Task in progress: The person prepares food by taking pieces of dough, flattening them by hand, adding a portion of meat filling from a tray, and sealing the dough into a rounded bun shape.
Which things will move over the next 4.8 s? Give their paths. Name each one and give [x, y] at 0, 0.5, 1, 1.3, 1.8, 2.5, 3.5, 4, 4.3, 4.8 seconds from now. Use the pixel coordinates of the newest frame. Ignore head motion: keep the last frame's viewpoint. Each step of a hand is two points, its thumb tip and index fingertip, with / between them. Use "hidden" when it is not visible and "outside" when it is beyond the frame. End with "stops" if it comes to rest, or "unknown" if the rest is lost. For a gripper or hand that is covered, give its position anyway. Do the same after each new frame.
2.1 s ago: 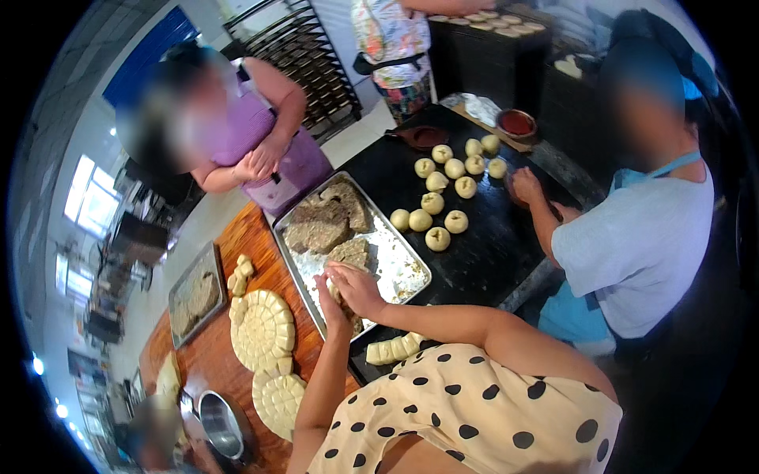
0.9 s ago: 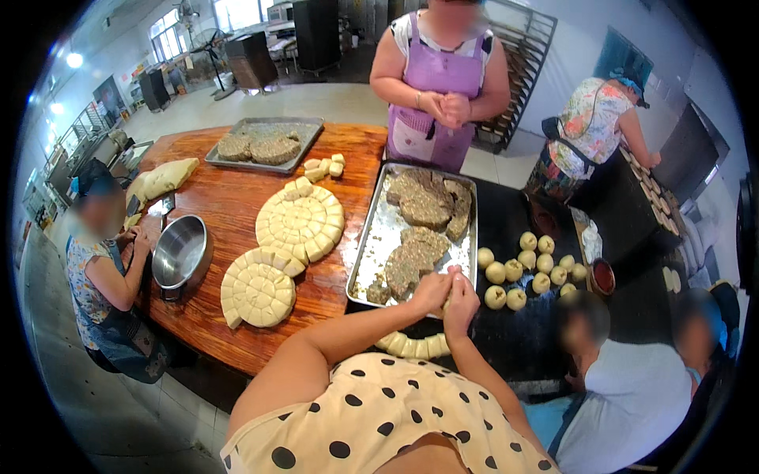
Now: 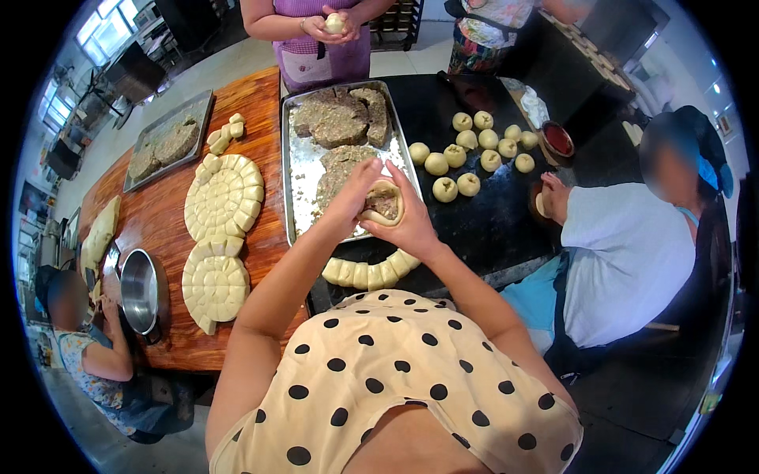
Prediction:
filled dough bun: [382, 203] [403, 213] [409, 208] [410, 217] [418, 223] [419, 211] [412, 188] [405, 190] [410, 201] [417, 203]
left hand: [373, 153]/[390, 170] [398, 205]/[406, 194] [392, 193]/[407, 194] [412, 203]/[416, 190] [419, 206]/[420, 187] [418, 190]/[423, 175] [354, 149]/[389, 138] [409, 192]/[406, 167] [408, 193]/[405, 160] [423, 202]/[416, 169]
right hand: [362, 228]/[388, 163] [377, 237]/[409, 174] [383, 229]/[424, 179] [392, 240]/[425, 178] [393, 238]/[419, 186] [404, 208]/[417, 178] [394, 184]/[410, 169] [388, 201]/[400, 152] [393, 214]/[404, 174] [401, 206]/[418, 179]

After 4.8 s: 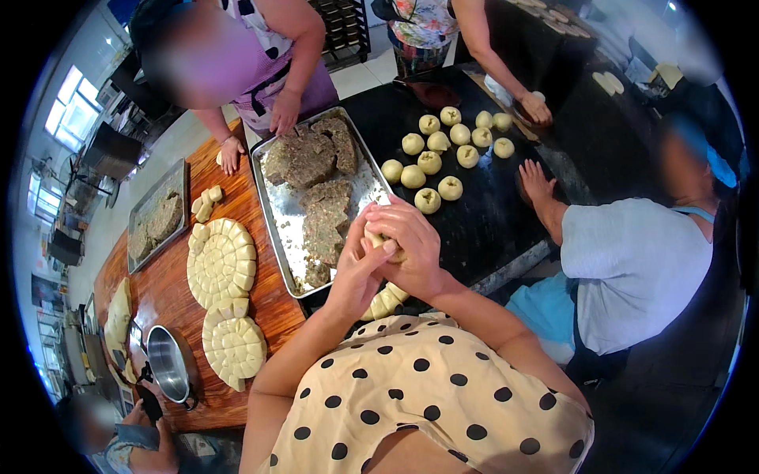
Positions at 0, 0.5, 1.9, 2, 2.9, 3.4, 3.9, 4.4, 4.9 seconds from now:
filled dough bun: [383, 243] [395, 271] [379, 257] [385, 254] [385, 236] [391, 226] [398, 261] [382, 245] [400, 251]
left hand: [388, 242]/[377, 205] [362, 230]/[397, 219] [354, 203]/[400, 202] [361, 201]/[406, 201] [363, 209]/[389, 205] [355, 201]/[388, 192] [383, 205]/[418, 202] [358, 215]/[378, 208] [381, 199]/[411, 200]
right hand: [367, 251]/[373, 223] [380, 275]/[382, 248] [355, 266]/[369, 251] [361, 262]/[375, 248] [373, 245]/[372, 210] [391, 222]/[387, 191] [380, 258]/[366, 231] [368, 248]/[365, 209] [401, 239]/[386, 214]

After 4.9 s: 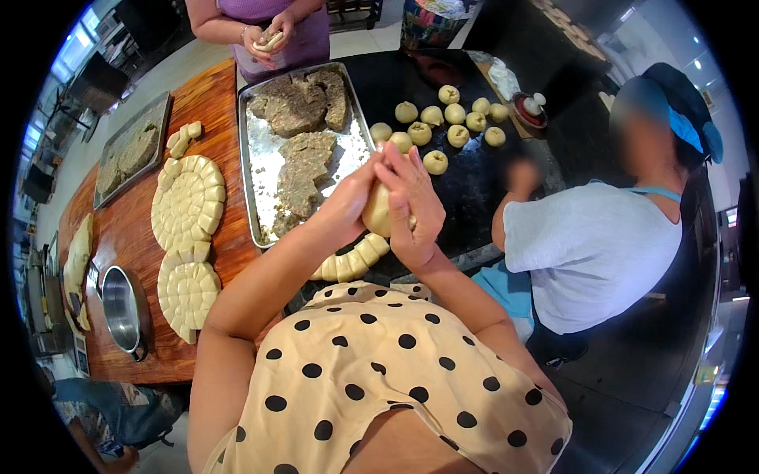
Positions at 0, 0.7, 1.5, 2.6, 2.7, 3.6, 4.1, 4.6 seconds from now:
filled dough bun: [382, 210] [383, 200] [368, 244] [468, 166] stops
piece of pale dough: [376, 244] [376, 244] hidden [377, 248] [375, 249] [425, 250] [419, 252] [424, 246]
left hand: [378, 149]/[406, 158] [371, 160]/[403, 162] [349, 206]/[363, 202] [369, 275]/[360, 242] [368, 275]/[360, 242] [369, 271]/[367, 252] [372, 259]/[373, 244] [358, 271]/[357, 258]
right hand: [395, 191]/[384, 163] [398, 186]/[389, 160] [364, 214]/[363, 209] [390, 257]/[376, 230] [388, 257]/[373, 232] [429, 217]/[445, 214] [416, 221]/[436, 206] [427, 218]/[438, 200]

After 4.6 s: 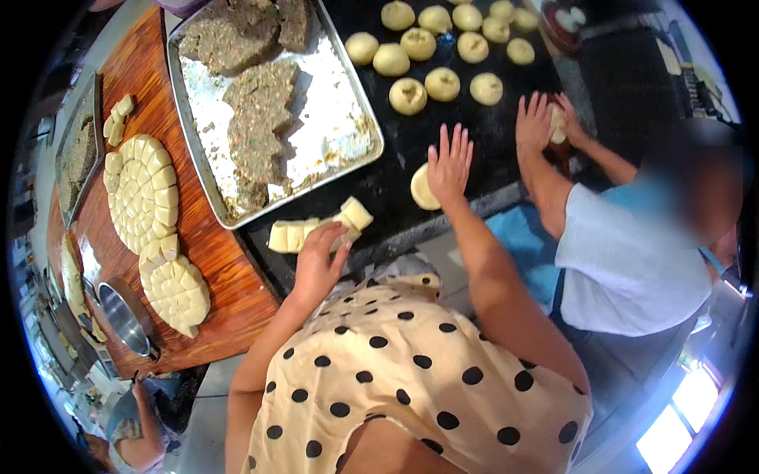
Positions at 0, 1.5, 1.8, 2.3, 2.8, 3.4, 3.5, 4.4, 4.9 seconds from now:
piece of pale dough: [427, 186] [426, 182] [431, 184] [344, 208] [328, 266] [317, 249] [318, 248] [287, 202] [323, 195]
chunk of meat filling: hidden hidden hidden hidden [296, 80] [327, 87] [337, 92] [301, 183] [314, 194]
left hand: [348, 245]/[345, 229] [372, 249]/[369, 236] [389, 238]/[386, 224] [315, 207]/[339, 195] [295, 262]/[320, 245] [293, 248]/[311, 227] [296, 247]/[313, 226] [263, 194]/[285, 179] [296, 187]/[308, 166]
right hand: [430, 150]/[445, 128] [448, 174]/[454, 165] [432, 183]/[442, 177] [346, 173]/[349, 170] [290, 62]/[300, 54] [333, 100]/[330, 75] [341, 106]/[338, 82] [308, 203]/[288, 158] [348, 172]/[345, 131]

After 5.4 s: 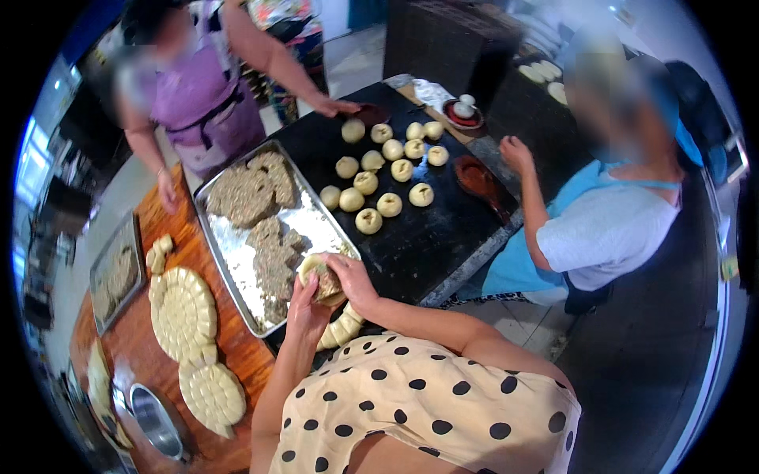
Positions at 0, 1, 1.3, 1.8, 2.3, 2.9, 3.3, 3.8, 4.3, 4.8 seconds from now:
piece of pale dough: [320, 278] [331, 268] [313, 275] [305, 286] [301, 275] [298, 286] [294, 282] [290, 277] [287, 270] [285, 263]
chunk of meat filling: [326, 282] [333, 265] [313, 275] [303, 286] [300, 271] [295, 284] hidden hidden hidden hidden
left hand: [311, 275]/[314, 261] [303, 256]/[324, 253] [291, 267]/[302, 259] [271, 270]/[293, 262] [266, 262]/[284, 253] [261, 265]/[289, 263] [282, 253]/[304, 269] [276, 267]/[284, 252] [281, 245]/[296, 250] [273, 259]/[289, 249]
right hand: [326, 259]/[315, 261] [339, 243]/[331, 245] [320, 254]/[314, 250] [302, 252]/[290, 251] [298, 248]/[288, 250] [296, 255]/[287, 252] [292, 266]/[286, 261] [281, 271]/[274, 257] [295, 254]/[288, 244] [286, 266]/[281, 239]

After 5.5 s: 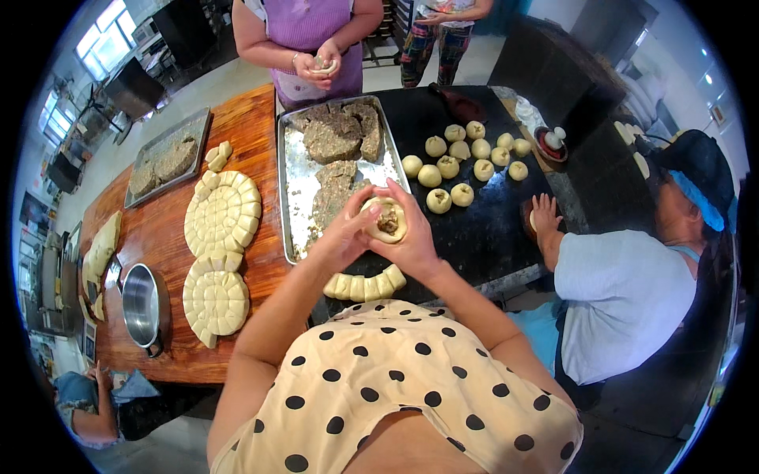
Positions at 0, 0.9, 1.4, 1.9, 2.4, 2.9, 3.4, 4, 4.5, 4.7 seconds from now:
piece of pale dough: [384, 220] [398, 220] [385, 219] [376, 213] [387, 228] [394, 223] [405, 226] [413, 224] [416, 233] [414, 234]
chunk of meat filling: [387, 220] [399, 208] [391, 214] [381, 213] [393, 218] [406, 224] [421, 230] [423, 226] stops
left hand: [382, 212]/[389, 198] [398, 215]/[391, 190] [362, 197]/[369, 174] [370, 199]/[378, 180] [395, 224]/[396, 204] [394, 214]/[388, 191] [350, 185]/[384, 162] [378, 210]/[383, 182] [393, 226]/[399, 215] [388, 221]/[390, 213]
right hand: [364, 244]/[387, 180] [405, 202]/[402, 177] [393, 201]/[380, 186] [361, 234]/[382, 180] [370, 244]/[386, 187] [402, 200]/[399, 171] [385, 234]/[405, 202] [408, 222]/[420, 155] [404, 235]/[419, 157] [403, 235]/[416, 159]

